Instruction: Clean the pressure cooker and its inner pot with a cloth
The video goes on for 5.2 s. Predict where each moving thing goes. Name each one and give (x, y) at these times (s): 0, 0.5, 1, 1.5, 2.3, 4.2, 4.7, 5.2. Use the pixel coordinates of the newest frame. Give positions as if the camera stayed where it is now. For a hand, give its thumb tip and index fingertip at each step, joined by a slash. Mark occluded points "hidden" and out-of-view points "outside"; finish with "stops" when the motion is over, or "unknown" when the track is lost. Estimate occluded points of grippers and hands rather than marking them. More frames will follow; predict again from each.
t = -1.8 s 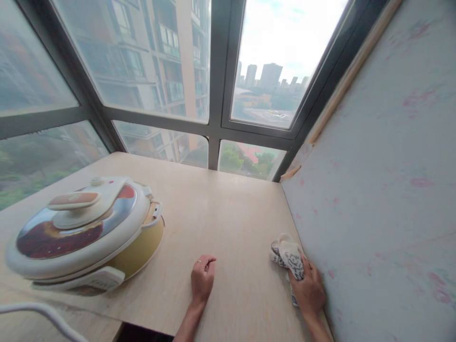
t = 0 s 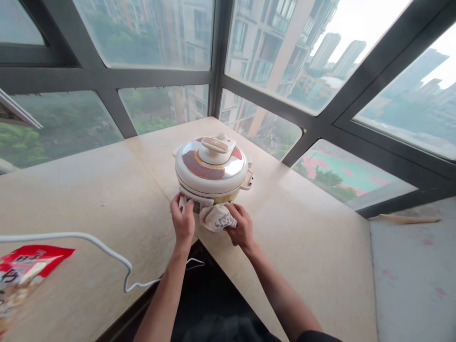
white and gray patterned cloth: (217, 218) (210, 221) (179, 214) (144, 208) (169, 168) (186, 204) (215, 214) (258, 218)
white and gold pressure cooker: (212, 177) (212, 177) (212, 177) (212, 177) (214, 175) (219, 181) (224, 180) (221, 177)
left hand: (189, 200)/(181, 193) (186, 193)/(178, 189) (156, 218)/(165, 200) (154, 206)/(152, 200) (175, 171)/(169, 167) (199, 200)/(180, 201) (236, 214)/(218, 209) (261, 207)/(251, 199)
right hand: (227, 222)/(225, 205) (216, 225)/(213, 210) (194, 215)/(187, 200) (165, 230)/(157, 205) (247, 175)/(249, 170) (242, 195)/(252, 184) (247, 206)/(253, 188) (259, 220)/(260, 204)

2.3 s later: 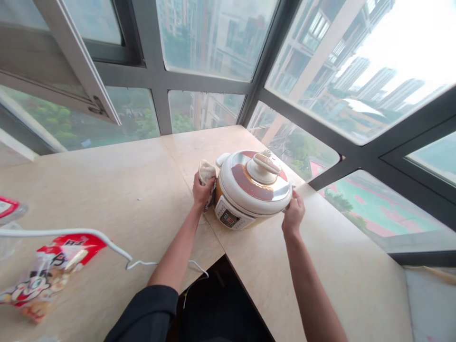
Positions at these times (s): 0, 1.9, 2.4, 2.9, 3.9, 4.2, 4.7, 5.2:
white and gray patterned cloth: (207, 174) (226, 216) (255, 233) (295, 244) (305, 228) (318, 236) (289, 243) (287, 211)
white and gold pressure cooker: (253, 190) (261, 198) (268, 199) (260, 193) (271, 193) (272, 196) (265, 205) (245, 204)
left hand: (213, 178)/(205, 173) (240, 215)/(219, 211) (277, 238)/(258, 228) (301, 233)/(286, 222) (299, 223)/(289, 222) (299, 228)/(291, 226) (271, 242)/(268, 239) (223, 226)/(215, 231)
right hand: (289, 197)/(288, 191) (287, 219)/(292, 207) (295, 234)/(296, 213) (300, 248)/(297, 230) (310, 226)/(310, 220) (331, 227)/(337, 221) (296, 232)/(301, 220) (287, 204)/(289, 192)

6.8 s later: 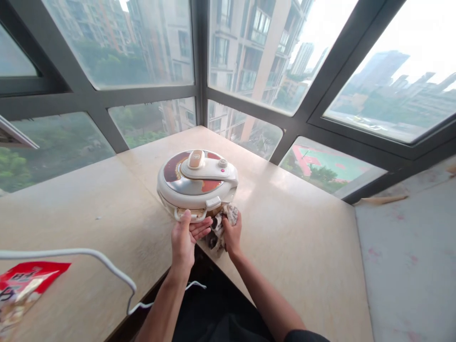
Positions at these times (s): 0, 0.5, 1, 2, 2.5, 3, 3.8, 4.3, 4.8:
white and gray patterned cloth: (223, 227) (209, 252) (255, 258) (342, 317) (356, 318) (360, 311) (362, 319) stops
white and gold pressure cooker: (197, 186) (203, 186) (208, 181) (214, 179) stops
left hand: (191, 210)/(198, 216) (224, 200)/(229, 200) (244, 191)/(243, 191) (267, 214)/(266, 213) (285, 267)/(289, 261) (280, 261)/(286, 263) (276, 257)/(279, 262) stops
right hand: (224, 217)/(230, 209) (219, 230)/(226, 218) (267, 243)/(273, 238) (365, 312)/(376, 310) (341, 300)/(349, 285) (341, 290)/(358, 280) (288, 256)/(280, 264) (284, 257)/(277, 264) (284, 258)/(278, 264)

